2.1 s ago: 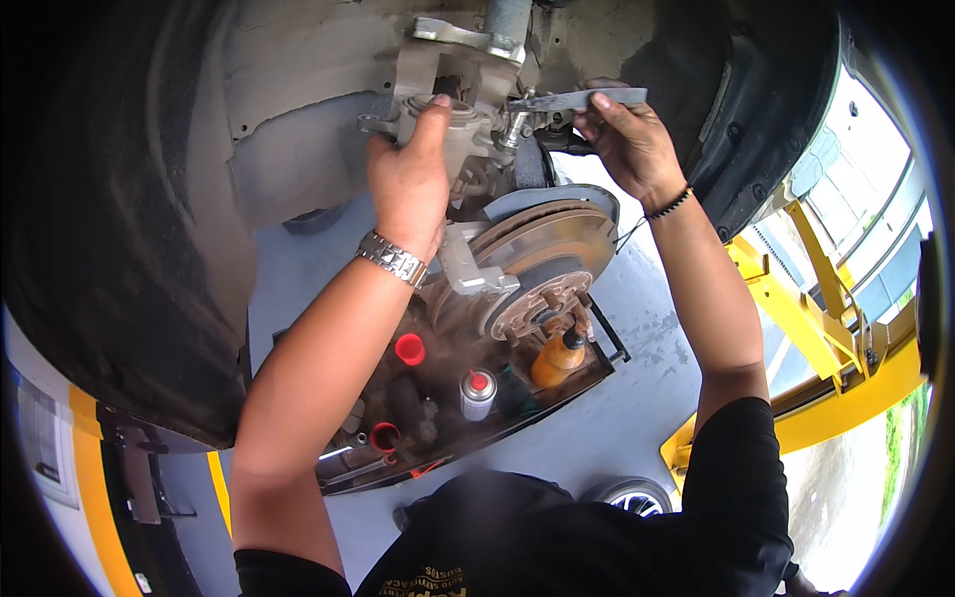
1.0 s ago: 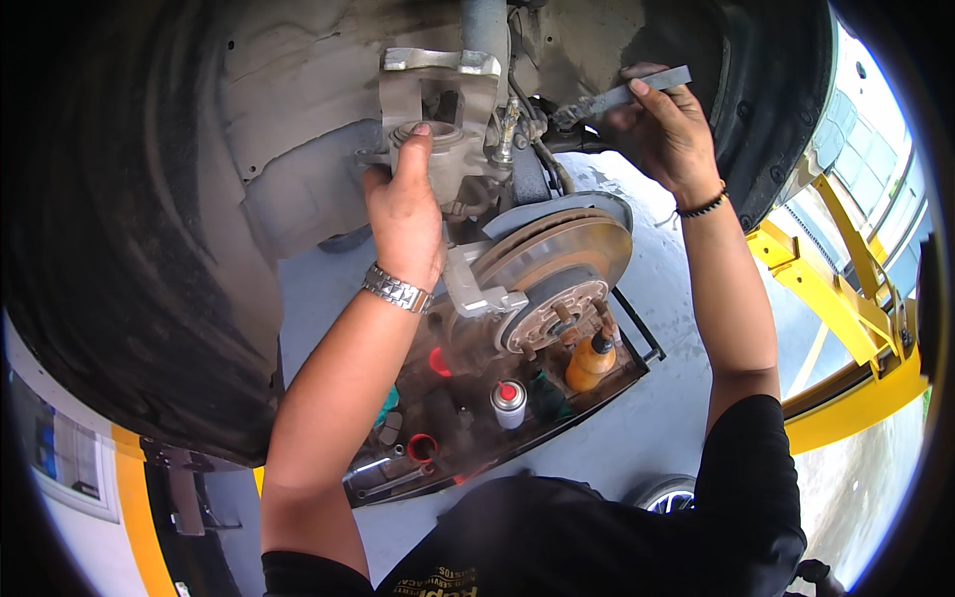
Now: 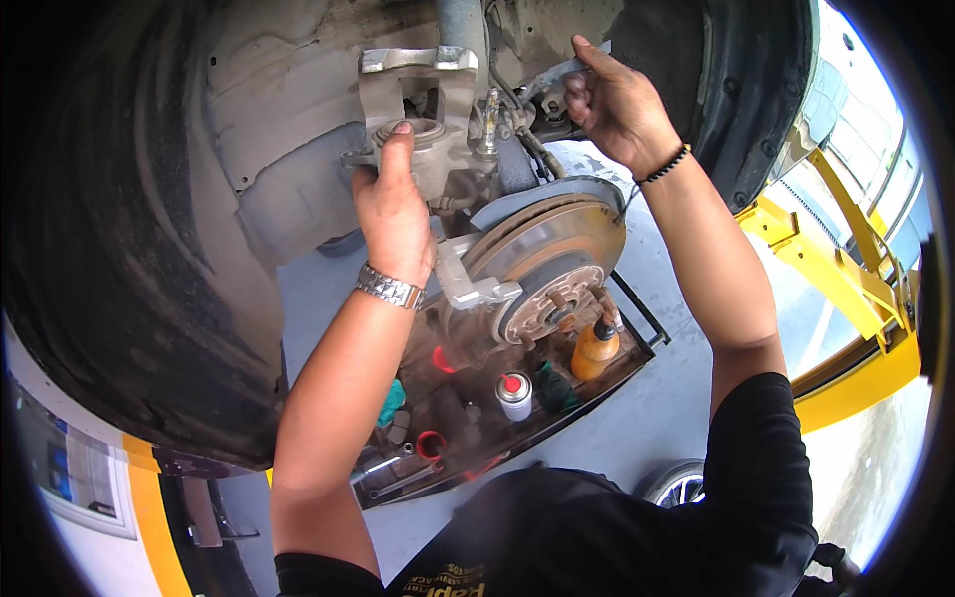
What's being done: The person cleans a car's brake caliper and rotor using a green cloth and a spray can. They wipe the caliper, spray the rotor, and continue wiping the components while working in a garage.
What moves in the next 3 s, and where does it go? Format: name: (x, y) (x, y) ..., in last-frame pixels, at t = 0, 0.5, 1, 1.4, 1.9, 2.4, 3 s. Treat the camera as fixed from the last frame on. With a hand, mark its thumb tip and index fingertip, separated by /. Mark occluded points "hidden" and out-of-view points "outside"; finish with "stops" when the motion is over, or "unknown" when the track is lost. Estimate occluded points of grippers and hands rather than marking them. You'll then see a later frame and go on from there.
gray metal strip: (560, 72) (556, 72) (552, 52) (560, 68) (585, 51) (558, 178) (573, 162)
right hand: (576, 45)/(566, 60) (558, 38)/(559, 55) (554, 31)/(559, 44) (560, 67)/(562, 60) (584, 60)/(585, 41) (577, 225)/(570, 207) (585, 199)/(584, 182)

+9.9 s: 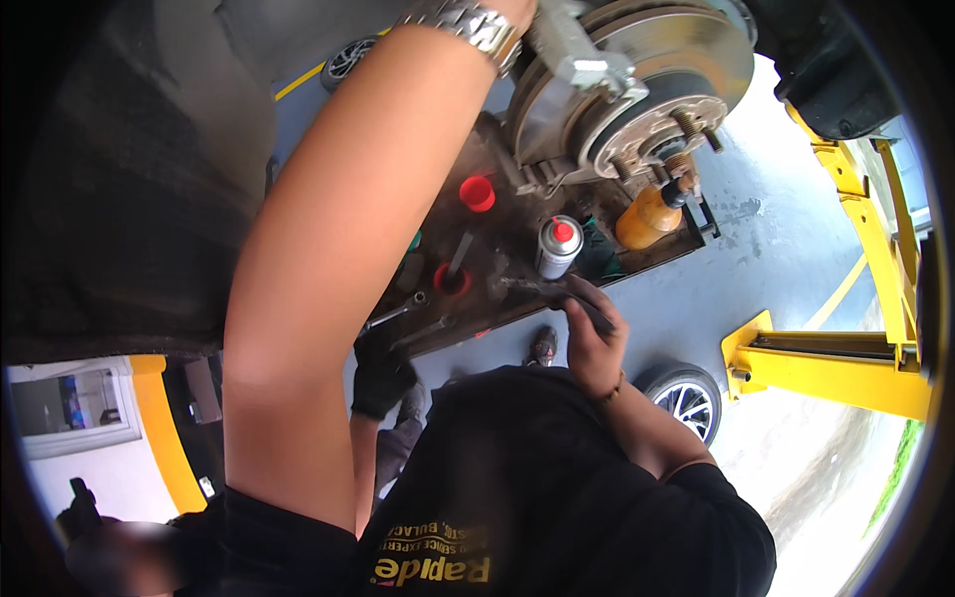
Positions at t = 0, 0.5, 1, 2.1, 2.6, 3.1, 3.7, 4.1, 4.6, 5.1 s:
gray metal strip with greasy tip: (555, 293) (786, 28) hidden hidden outside hidden outside outside outside outside
right hand: (571, 301)/(568, 281) (802, 56)/(801, 34) unknown

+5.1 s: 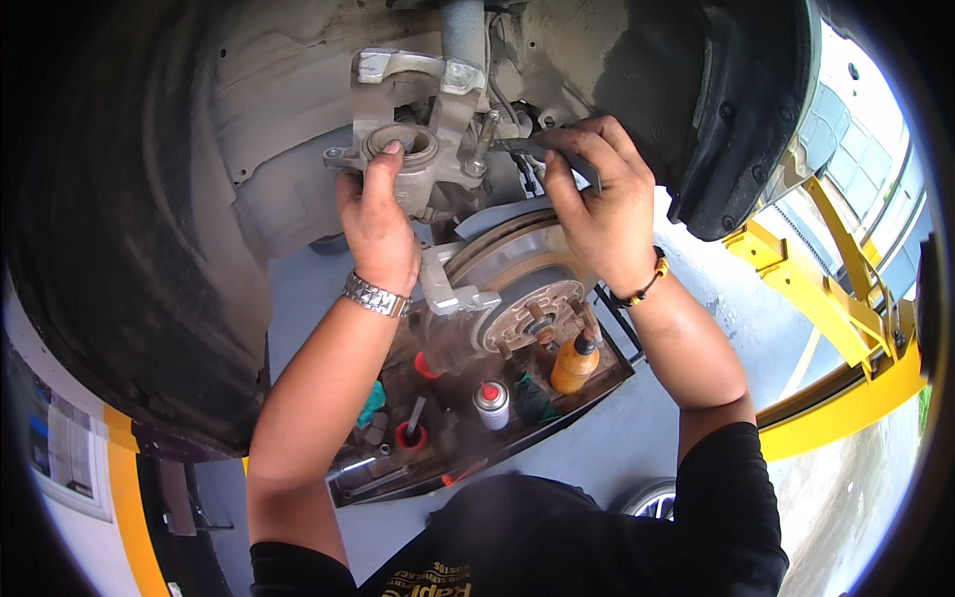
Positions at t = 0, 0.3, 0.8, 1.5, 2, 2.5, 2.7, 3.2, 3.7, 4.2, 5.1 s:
silver brake caliper: (413, 131) (421, 130) (324, 198) (366, 275) (357, 285) (367, 308) (366, 301) (371, 325) (374, 327) (373, 319) (379, 313)
gray metal strip with greasy tip: (543, 149) (636, 128) (598, 131) (621, 159) (610, 163) (582, 163) (579, 172) (568, 169) (565, 176) (577, 173) (565, 150)
left hand: (384, 148)/(384, 144) (396, 151)/(377, 146) (314, 232)/(296, 200) (360, 288)/(337, 232) (334, 274)/(314, 227) (368, 309)/(326, 251) (345, 302)/(327, 240) (324, 290)/(345, 259) (344, 285)/(377, 260) (319, 281)/(366, 248) (326, 288)/(345, 257)
right hand: (554, 157)/(549, 142) (624, 129)/(639, 120) (593, 181)/(595, 143) (607, 217)/(614, 164) (591, 224)/(599, 168) (566, 216)/(576, 167) (559, 224)/(574, 172) (546, 217)/(565, 166) (553, 223)/(566, 172) (558, 219)/(572, 170) (558, 196)/(568, 156)

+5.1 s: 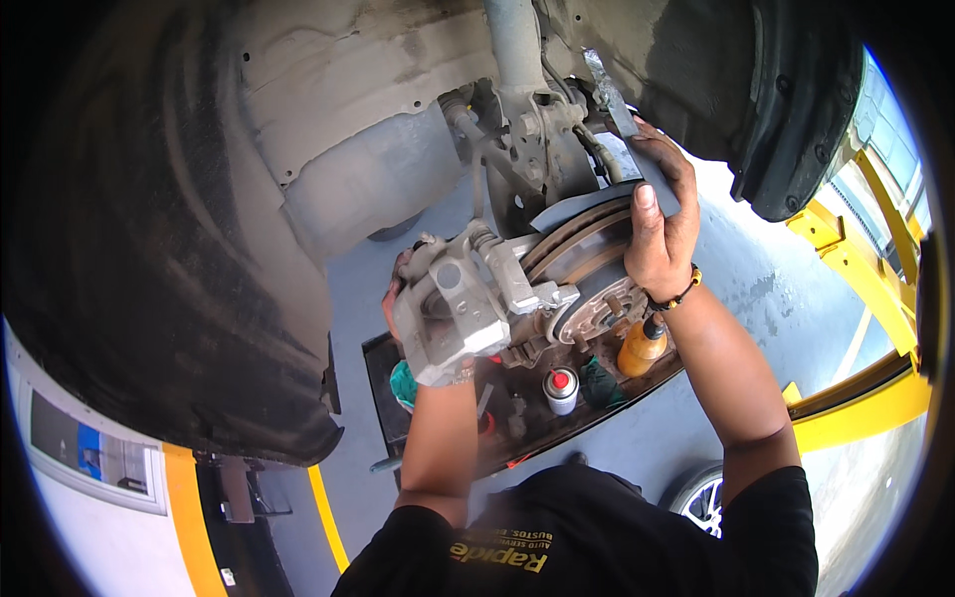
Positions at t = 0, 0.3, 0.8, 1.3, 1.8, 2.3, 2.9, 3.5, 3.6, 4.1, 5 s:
silver brake caliper: (446, 309) (446, 309) (502, 188) (519, 247) stops
gray metal strip with greasy tip: (628, 131) (616, 121) (663, 131) (709, 165) (637, 472) (473, 414) (491, 412) (501, 416) (501, 416) (501, 416) hidden
tub covered with green cloth: (404, 385) (404, 385) (404, 385) (404, 385) (404, 385) (421, 408) (392, 402) (432, 359) stops
white spray can with red nozzle: (561, 390) (561, 390) (561, 390) (561, 390) (561, 390) (561, 390) (561, 390) (561, 390) (561, 388) (571, 456) (595, 460)
dark brake pad: hidden hidden (443, 416) (443, 416) (443, 416) (443, 416) (443, 416) (443, 416) (444, 405) (433, 452) (570, 420)
left hand: (389, 287)/(407, 254) (377, 286)/(400, 254) (382, 67)/(437, 98) (371, 228)/(374, 167) (406, 395)/(397, 389) (403, 407)/(416, 393) (363, 400)/(378, 386) (456, 413)/(441, 399) (457, 407)/(444, 395) (419, 435)/(456, 412) (554, 376)/(571, 385)
right hand: (632, 185)/(638, 140) (629, 188)/(634, 142) (687, 197)/(681, 143) (733, 241)/(729, 195) (644, 483)/(643, 473) (480, 439)/(482, 425) (485, 427)/(497, 420) (561, 428)/(591, 401) (555, 406)/(590, 366) (564, 462)/(600, 440) (592, 480)/(585, 440)

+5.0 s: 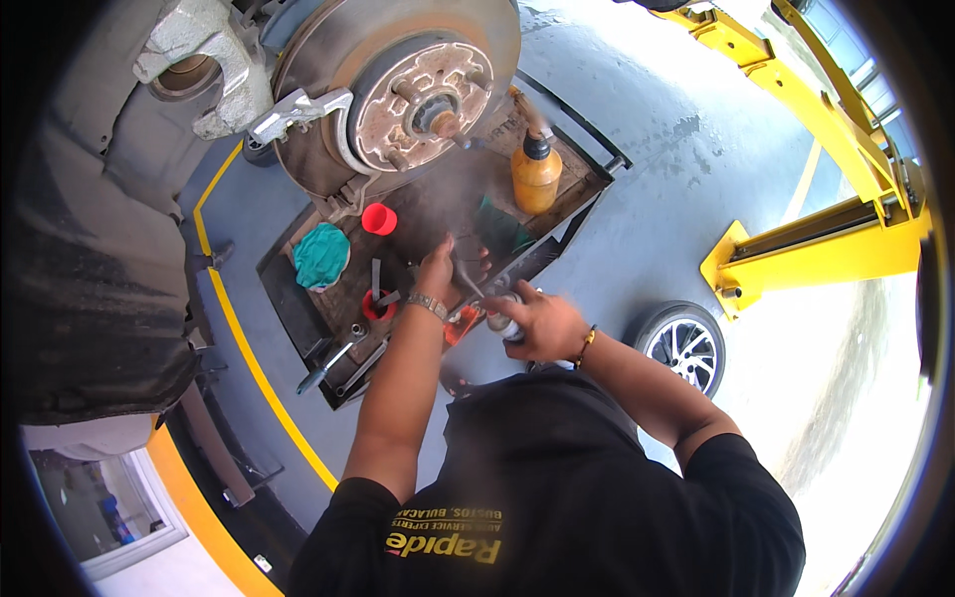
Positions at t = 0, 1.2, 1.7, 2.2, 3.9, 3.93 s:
white spray can with red nozzle: (504, 315) (553, 327) (505, 311) (519, 297) (425, 200) (428, 198)
dark brake pad: (464, 275) (430, 252) (459, 252) (458, 248) (385, 311) (378, 303)
left hand: (446, 233)/(469, 238) (419, 258)/(411, 241) (423, 231)/(449, 222) (432, 229)/(457, 227) (398, 305)/(395, 291) (401, 306)/(392, 295)
right hand: (514, 340)/(488, 294) (549, 359)/(531, 307) (502, 336)/(483, 288) (521, 327)/(496, 279) (425, 214)/(419, 179) (424, 210)/(424, 176)

